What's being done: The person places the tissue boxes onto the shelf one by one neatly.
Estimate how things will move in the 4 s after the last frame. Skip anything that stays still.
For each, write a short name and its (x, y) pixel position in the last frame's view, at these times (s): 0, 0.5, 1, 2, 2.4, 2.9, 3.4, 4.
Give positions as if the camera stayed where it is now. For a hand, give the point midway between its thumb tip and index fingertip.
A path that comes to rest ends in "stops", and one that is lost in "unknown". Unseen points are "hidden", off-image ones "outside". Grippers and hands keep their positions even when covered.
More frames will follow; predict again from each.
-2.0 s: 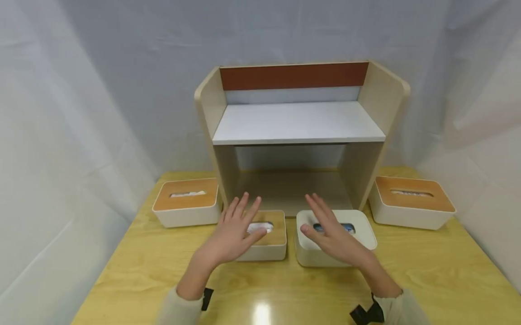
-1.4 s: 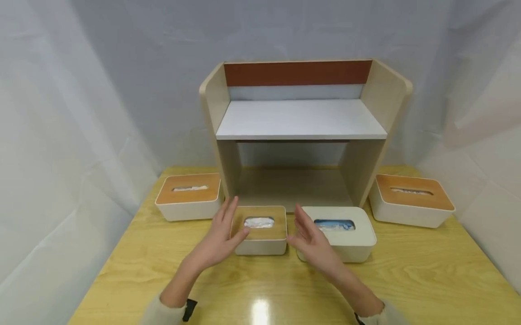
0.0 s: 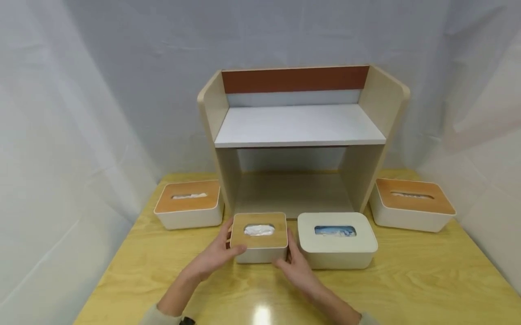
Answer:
small white tissue box with bamboo lid: (260, 237) (260, 236) (258, 238) (258, 221) (258, 217) (260, 214) stops
left hand: (233, 227) (236, 229) (236, 229) (238, 217) (238, 213) (240, 211) (240, 211) (235, 214)
right hand: (275, 241) (276, 242) (274, 242) (271, 222) (270, 217) (272, 215) (273, 230) (273, 224)

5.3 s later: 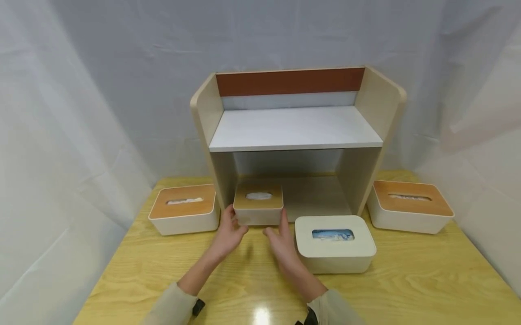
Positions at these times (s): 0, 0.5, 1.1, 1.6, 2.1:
small white tissue box with bamboo lid: (259, 203) (259, 197) (259, 194) stops
left hand: (235, 214) (234, 207) (235, 203) (236, 205) (244, 205)
right hand: (268, 217) (269, 206) (268, 203) (266, 207) (274, 207)

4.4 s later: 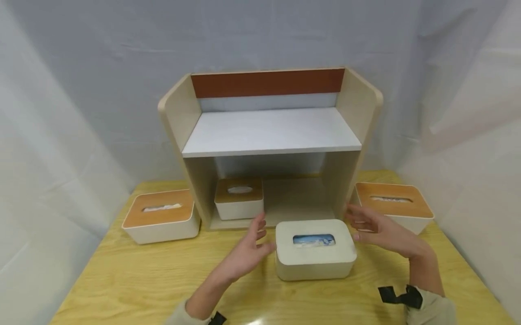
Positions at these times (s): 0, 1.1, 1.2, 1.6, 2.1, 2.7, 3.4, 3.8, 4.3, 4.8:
cream tissue box with blue tissue pack: (315, 248) (315, 247) (316, 248) (315, 247) (313, 240) (306, 232) (305, 230) (305, 226) (305, 225) (304, 221)
left hand: (263, 224) (278, 238) (278, 238) (279, 239) (275, 235) (266, 227) (265, 226) (266, 221) (268, 219) (268, 216)
right hand: (340, 218) (336, 238) (336, 238) (334, 239) (331, 234) (325, 227) (324, 225) (324, 221) (323, 220) (322, 216)

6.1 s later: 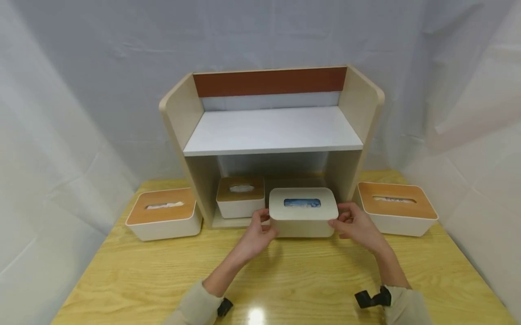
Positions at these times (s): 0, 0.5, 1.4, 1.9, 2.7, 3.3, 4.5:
cream tissue box with blue tissue pack: (303, 211) (302, 208) (301, 200) (302, 197) stops
left hand: (266, 218) (267, 217) (269, 212) (270, 210) (271, 208) (270, 209) (262, 218)
right hand: (324, 212) (324, 211) (324, 205) (323, 204) (321, 202) (320, 202) (307, 206)

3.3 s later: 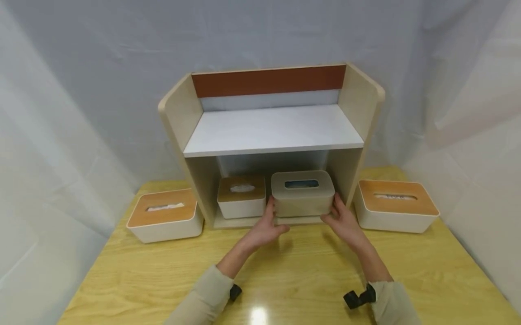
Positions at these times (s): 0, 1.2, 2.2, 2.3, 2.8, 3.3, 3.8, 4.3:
left hand: (271, 208) (264, 218) (210, 231) (201, 231) (152, 222) (122, 219) (128, 223) (138, 223)
right hand: (321, 201) (309, 205) (257, 228) (250, 231) (213, 236) (195, 230) (193, 225) (192, 225)

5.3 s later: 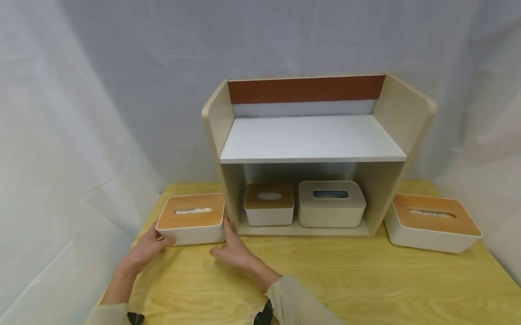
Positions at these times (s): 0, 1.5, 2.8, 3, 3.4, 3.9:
long white tissue box with orange wood lid: (192, 218) (189, 237) (207, 237) (212, 236) (224, 233) (236, 227)
left hand: (168, 225) (162, 245) (176, 249) (181, 247) (190, 242) (199, 235)
right hand: (213, 229) (214, 237) (238, 235) (245, 233) (257, 232) (271, 230)

